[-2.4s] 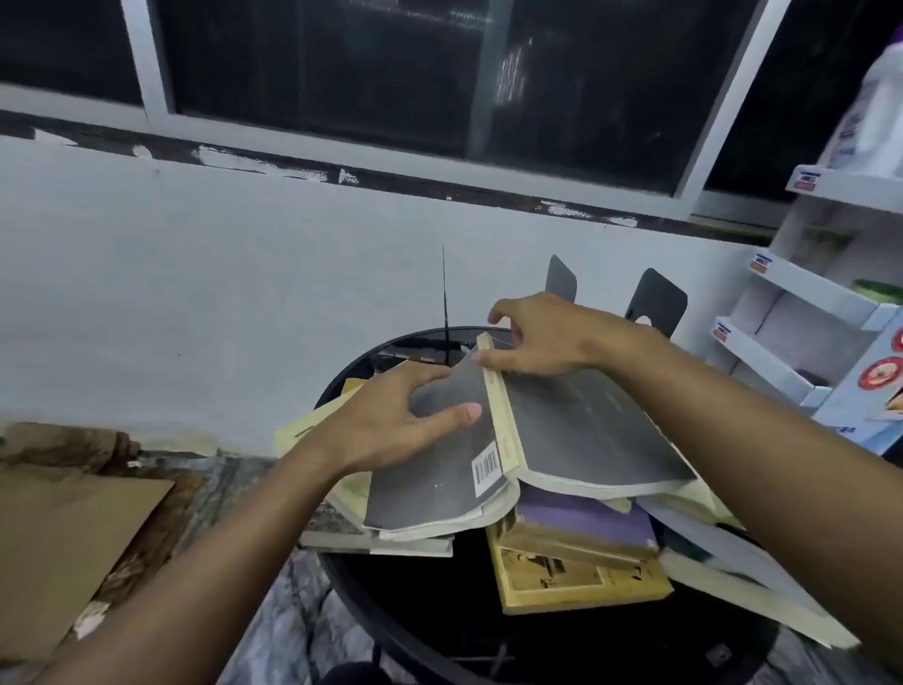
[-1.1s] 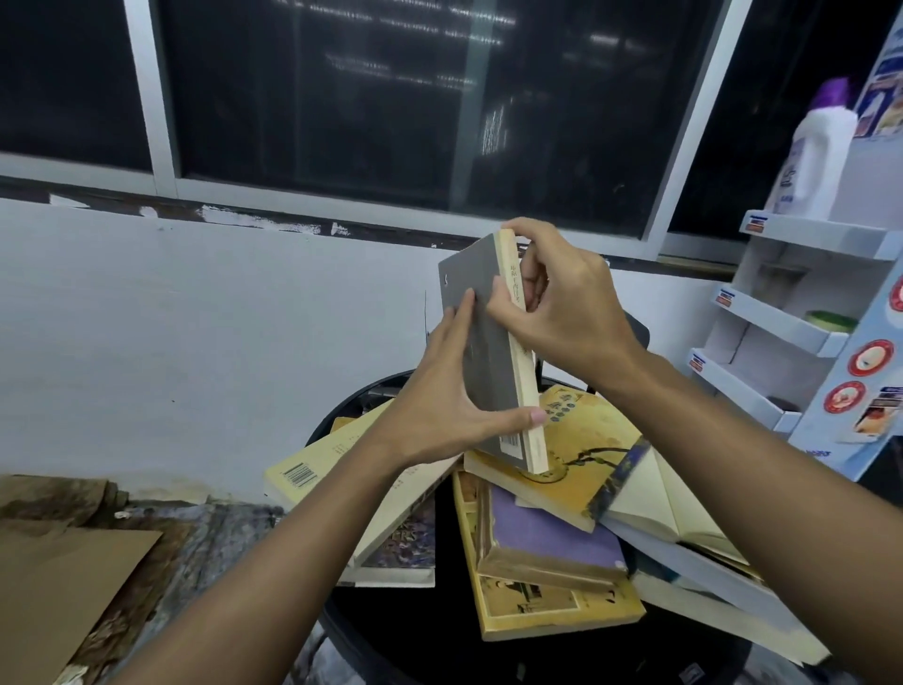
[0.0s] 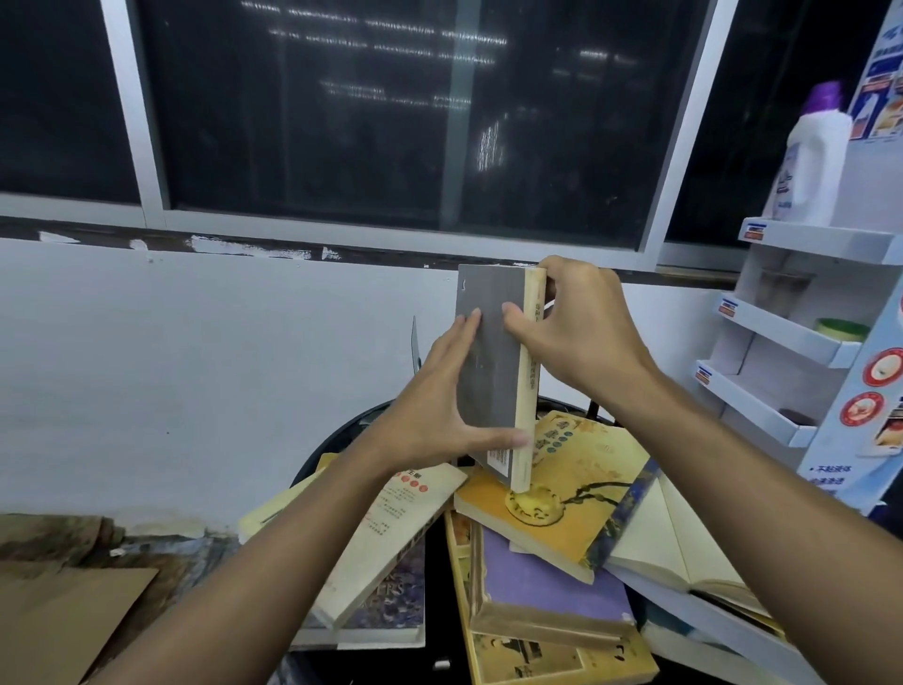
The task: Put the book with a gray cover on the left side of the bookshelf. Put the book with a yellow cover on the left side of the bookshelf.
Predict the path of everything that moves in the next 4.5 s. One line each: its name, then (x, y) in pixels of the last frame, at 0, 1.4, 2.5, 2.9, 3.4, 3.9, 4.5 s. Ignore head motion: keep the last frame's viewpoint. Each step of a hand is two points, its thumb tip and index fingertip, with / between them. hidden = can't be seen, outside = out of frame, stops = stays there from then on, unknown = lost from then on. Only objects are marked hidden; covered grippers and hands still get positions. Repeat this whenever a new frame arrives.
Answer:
gray book with cream spine: (501, 370) (440, 376) (431, 381) (444, 369) stops
left hand: (532, 439)/(480, 306) (450, 408)/(429, 330) (442, 403)/(430, 332) (443, 396)/(420, 335) (538, 440)/(518, 382) (547, 474)/(517, 453) (529, 465)/(504, 446)
right hand: (504, 297)/(525, 301) (442, 335)/(455, 338) (428, 369)/(416, 321) (461, 375)/(459, 327) (595, 437)/(602, 421) (626, 474)/(662, 490) (602, 445)/(615, 453)

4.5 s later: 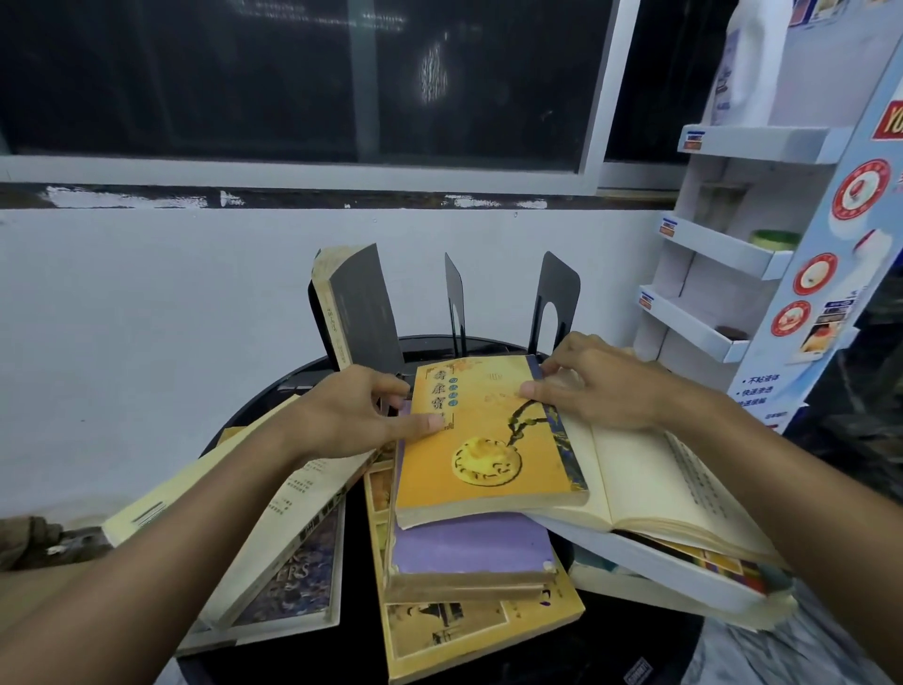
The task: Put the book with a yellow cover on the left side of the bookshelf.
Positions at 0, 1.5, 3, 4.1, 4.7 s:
gray book with cream spine: (358, 322) (358, 322) (340, 338) stops
yellow book with blue spine and pendant picture: (487, 435) (472, 337) (365, 299) (367, 335) (355, 336)
left hand: (443, 417)/(423, 398) (429, 343)/(408, 252) (345, 326)/(329, 260) (346, 330)/(335, 262) (346, 326)/(336, 264)
right hand: (523, 386)/(543, 392) (512, 312)/(532, 248) (375, 276)/(393, 247) (351, 344)/(363, 306) (357, 361)/(355, 306)

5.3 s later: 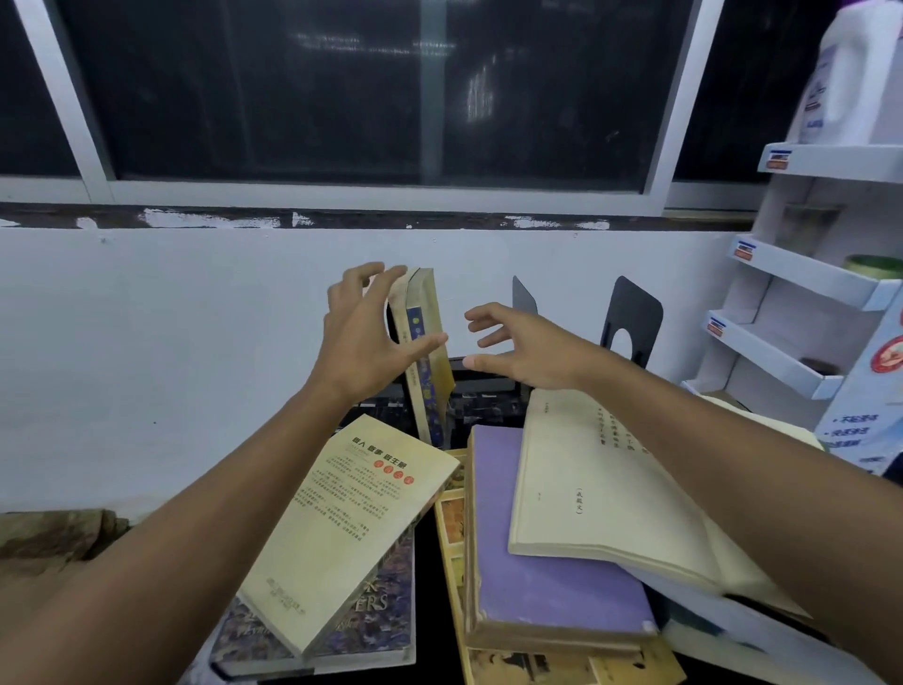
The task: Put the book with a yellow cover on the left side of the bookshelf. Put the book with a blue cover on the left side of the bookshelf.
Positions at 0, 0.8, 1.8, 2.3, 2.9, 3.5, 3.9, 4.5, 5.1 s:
yellow book with blue spine and pendant picture: (427, 360) (477, 352) stops
blue book with calligraphy: (649, 487) (649, 487) (683, 489) (816, 507) (822, 521) (823, 516) (809, 414) (800, 386) (761, 372)
left hand: (444, 337)/(407, 271) (626, 449)/(584, 400) (602, 421)/(577, 420) (779, 299)/(764, 343) (743, 475)/(703, 446) (736, 482)/(733, 456) (735, 413)/(714, 333) (739, 414)/(713, 284) (699, 391)/(671, 267)
right hand: (464, 361)/(466, 316) (714, 466)/(688, 422) (797, 497)/(751, 446) (873, 400)/(804, 395) outside/(880, 495) (885, 479)/(878, 482) outside/(890, 373) (882, 369)/(894, 317) (831, 332)/(851, 297)

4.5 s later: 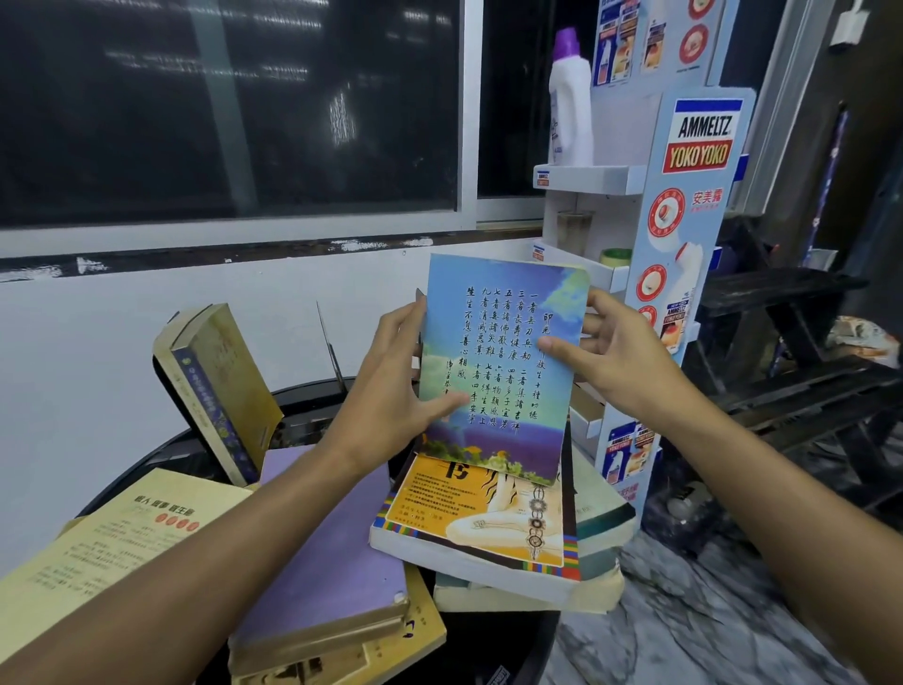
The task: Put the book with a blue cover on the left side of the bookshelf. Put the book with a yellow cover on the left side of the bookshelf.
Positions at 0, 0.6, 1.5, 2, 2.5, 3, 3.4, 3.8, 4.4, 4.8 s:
gray book with cream spine: (195, 403) (195, 403) (178, 412) (175, 414) (180, 415) (190, 419) (190, 420) (192, 421) (185, 398) (185, 398)
yellow book with blue spine and pendant picture: (229, 390) (229, 390) (204, 401) (200, 399) (202, 402) (207, 402) (207, 402) (208, 403) (204, 394) (204, 394)
blue book with calligraphy: (501, 364) (461, 359) (242, 343) (233, 368) (235, 388) (229, 393) (226, 394) (229, 393) (246, 372) (246, 372)
left hand: (465, 395)/(429, 292) (433, 383)/(393, 282) (212, 393)/(182, 316) (214, 393)/(191, 323) (215, 391)/(191, 321) (214, 393)/(194, 320) (214, 393)/(194, 323) (212, 393)/(193, 322) (236, 364)/(215, 305) (365, 401)/(360, 360)
right hand: (543, 342)/(550, 302) (493, 321)/(506, 291) (264, 305)/(282, 291) (249, 343)/(261, 330) (225, 370)/(250, 343) (222, 395)/(232, 357) (218, 394)/(228, 357) (223, 393)/(236, 354) (293, 385)/(300, 340) (411, 396)/(413, 357)

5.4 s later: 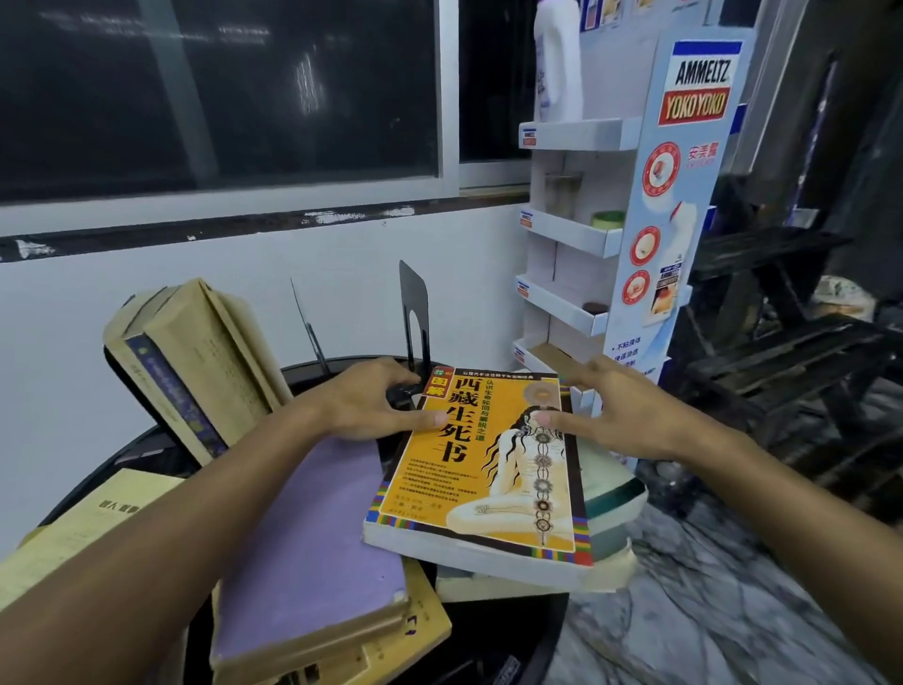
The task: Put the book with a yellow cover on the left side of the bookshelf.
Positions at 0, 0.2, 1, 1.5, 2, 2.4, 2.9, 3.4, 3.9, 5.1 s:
blue book with calligraphy: (214, 360) (214, 360) (214, 360) (214, 360) (214, 360) (214, 360) (214, 360) (214, 360) (214, 360) (203, 392)
thick yellow-orange book with seated figure: (484, 463) (488, 462) (488, 434) (458, 332) (435, 328) (418, 341) (427, 350) (431, 346) (415, 345) (163, 308)
left hand: (442, 417)/(427, 382) (449, 418)/(435, 396) (440, 404)/(430, 360) (414, 337)/(378, 229) (404, 352)/(363, 255) (409, 388)/(401, 290) (454, 408)/(423, 308) (485, 400)/(430, 299) (428, 378)/(395, 298) (219, 344)/(213, 309)
right hand: (539, 420)/(536, 390) (537, 422)/(537, 414) (540, 400)/(554, 353) (522, 314)/(546, 229) (496, 313)/(541, 240) (443, 310)/(469, 255) (409, 320)/(437, 259) (444, 296)/(461, 272) (445, 290)/(465, 263) (291, 219)/(319, 194)

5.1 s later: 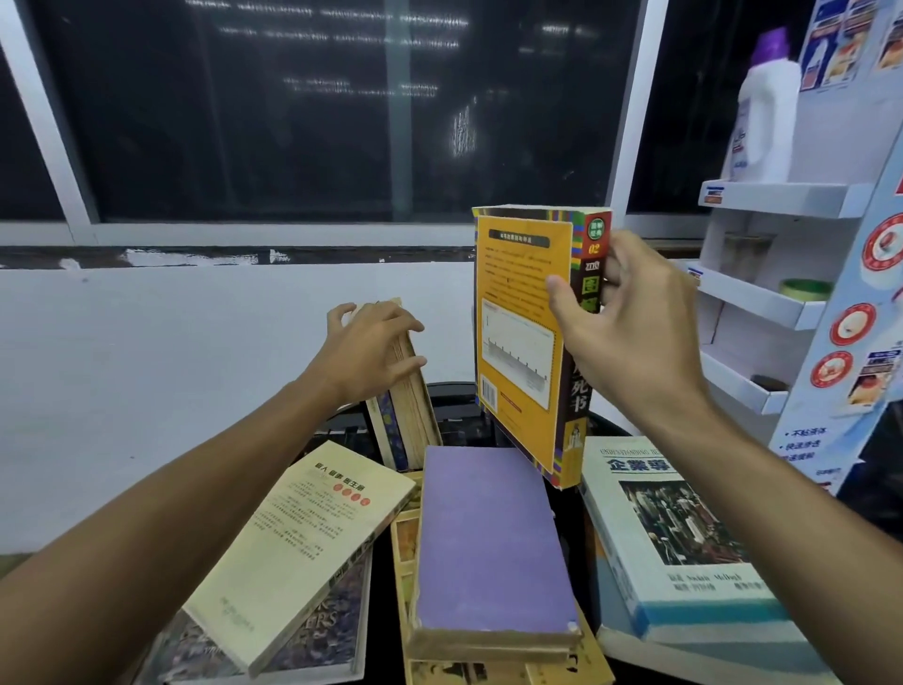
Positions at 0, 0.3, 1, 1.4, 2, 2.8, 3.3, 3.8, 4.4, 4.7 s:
gray book with cream spine: (378, 421) (365, 413) (353, 408) (356, 412) (352, 409) (344, 395) stops
yellow book with blue spine and pendant picture: (391, 414) (379, 406) (367, 399) (370, 402) (366, 401) (359, 388) stops
blue book with calligraphy: (411, 393) (399, 385) (393, 389) (394, 389) (390, 388) stops
thick yellow-orange book with seated figure: (539, 339) (493, 316) (485, 303) (501, 297) (447, 324) (420, 348) (421, 365) (420, 367) (411, 369) (412, 369)
left hand: (424, 355)/(421, 326) (405, 363)/(405, 331) (404, 364)/(399, 331) (398, 362)/(398, 333) (393, 365)/(392, 325) (396, 366)/(387, 317) (395, 366)/(384, 318) (388, 369)/(387, 319) stops
right hand: (548, 268)/(570, 249) (494, 246)/(518, 229) (490, 226)/(511, 214) (514, 209)/(539, 188) (450, 247)/(471, 238) (418, 309)/(435, 299) (418, 330)/(433, 319) (420, 358)/(425, 332) (413, 376)/(412, 346) (414, 378)/(417, 348)

